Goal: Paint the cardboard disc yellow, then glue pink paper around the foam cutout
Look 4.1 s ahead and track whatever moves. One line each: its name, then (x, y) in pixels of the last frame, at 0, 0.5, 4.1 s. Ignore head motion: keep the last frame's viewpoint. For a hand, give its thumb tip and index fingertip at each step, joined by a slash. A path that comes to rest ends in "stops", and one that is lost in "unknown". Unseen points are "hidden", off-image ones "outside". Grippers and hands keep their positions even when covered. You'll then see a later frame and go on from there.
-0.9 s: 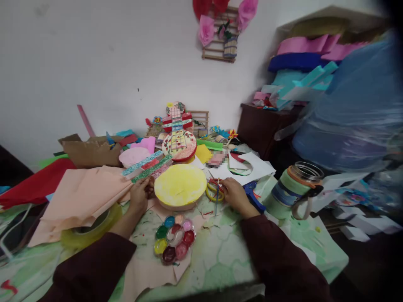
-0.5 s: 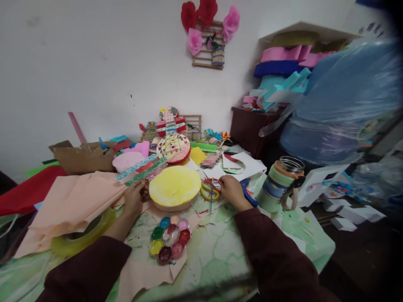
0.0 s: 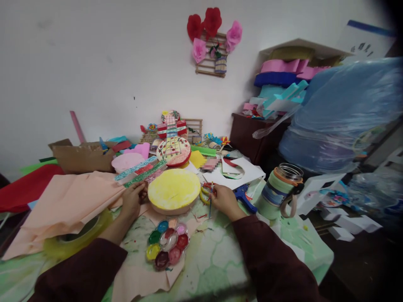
left hand: (147, 185)/(145, 184) (148, 182)/(146, 183) (181, 215)/(195, 213)

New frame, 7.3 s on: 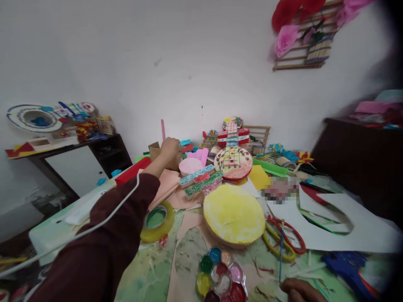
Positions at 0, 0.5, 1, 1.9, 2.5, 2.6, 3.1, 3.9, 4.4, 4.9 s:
yellow paint bottle: hidden hidden (178, 133) outside outside outside outside (223, 289) (220, 280) (219, 281)

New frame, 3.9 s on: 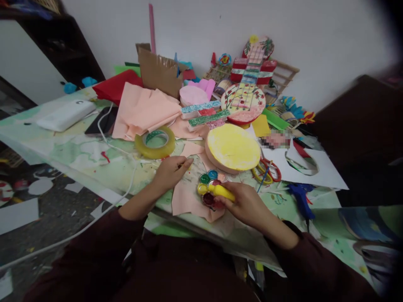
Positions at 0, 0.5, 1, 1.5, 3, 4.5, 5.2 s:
yellow paint bottle: (221, 192) (219, 188) (216, 188) (214, 190) (207, 182) (201, 180) (215, 184)
left hand: (192, 160)/(181, 171) (187, 159)/(178, 171) (187, 158)/(178, 171) (188, 158)/(179, 171) (188, 159)/(180, 171) (186, 158)/(180, 171) (189, 171)/(192, 168)
right hand: (216, 197)/(217, 187) (214, 192)/(214, 188) (215, 192)/(216, 191) (211, 195)/(212, 188) (206, 160)/(215, 170) (198, 160)/(206, 165) (212, 187)/(224, 183)

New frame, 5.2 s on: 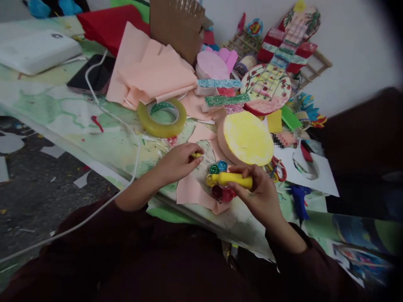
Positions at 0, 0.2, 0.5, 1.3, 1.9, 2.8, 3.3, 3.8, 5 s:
yellow paint bottle: (233, 180) (229, 181) (228, 184) (218, 182) (220, 184) (242, 181) (247, 186) (269, 197) (267, 224)
small yellow bottle cap: (197, 155) (196, 155) (195, 156) (195, 157) (196, 158) (227, 167) (249, 173) (259, 178) (264, 188)
left hand: (201, 158)/(203, 156) (201, 158)/(202, 156) (200, 159)/(201, 156) (199, 159)/(200, 157) (200, 161)/(200, 159) (234, 164)/(227, 163) (265, 171)/(249, 165) (272, 192)/(273, 182) (266, 204)/(260, 189)
right hand: (228, 182)/(243, 180) (225, 185)/(236, 183) (226, 187)/(230, 183) (222, 187)/(227, 188) (220, 188)/(222, 189) (243, 185)/(239, 171) (248, 190)/(244, 174) (262, 201)/(273, 183) (289, 243)/(251, 211)

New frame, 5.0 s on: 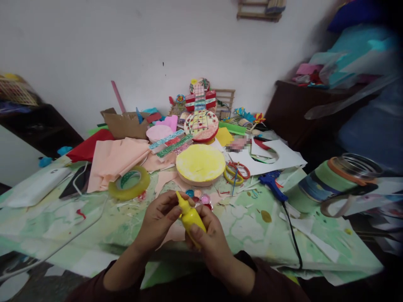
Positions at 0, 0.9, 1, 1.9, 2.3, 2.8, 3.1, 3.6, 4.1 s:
yellow paint bottle: (192, 221) (190, 220) (194, 223) (194, 217) (199, 220) (201, 226) (196, 210) (195, 212) (190, 226)
small yellow bottle cap: (179, 196) (173, 203) (178, 204) (181, 198) (182, 197) (180, 201) (176, 197) (174, 196) (164, 206)
left hand: (182, 206)/(185, 198) (183, 217)/(182, 206) (182, 218)/(186, 205) (184, 209)/(188, 199) (186, 208)/(190, 197) (183, 215)/(189, 204) (181, 208)/(183, 197) (177, 210)/(183, 199) (185, 209)/(189, 208)
right hand: (191, 224)/(187, 217) (194, 220)/(189, 209) (201, 207)/(189, 216) (193, 228)/(192, 210) (203, 205)/(189, 212) (198, 203)/(182, 222) (185, 222)/(191, 207) (196, 220)/(188, 213) (193, 209)/(181, 237)

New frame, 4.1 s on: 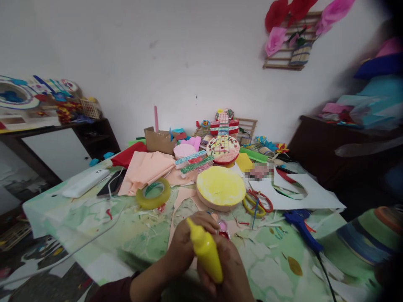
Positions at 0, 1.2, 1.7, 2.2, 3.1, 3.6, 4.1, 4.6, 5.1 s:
blue paintbrush: (255, 213) (255, 213) (255, 213) (256, 217) (213, 221) (230, 215) (269, 191) (266, 193) (269, 197)
yellow paint bottle: (207, 253) hidden (163, 157) stops
yellow cardboard disc with guitar neck: (221, 187) (221, 187) (221, 187) (222, 187) (223, 178) (220, 177) stops
right hand: (219, 233)/(202, 262) (275, 208)/(265, 201) (268, 216)/(250, 204) (259, 214)/(253, 214) (209, 223)/(206, 228) (229, 214)/(226, 217) (268, 190)/(263, 191) (260, 193)/(255, 193) (260, 196)/(255, 199)

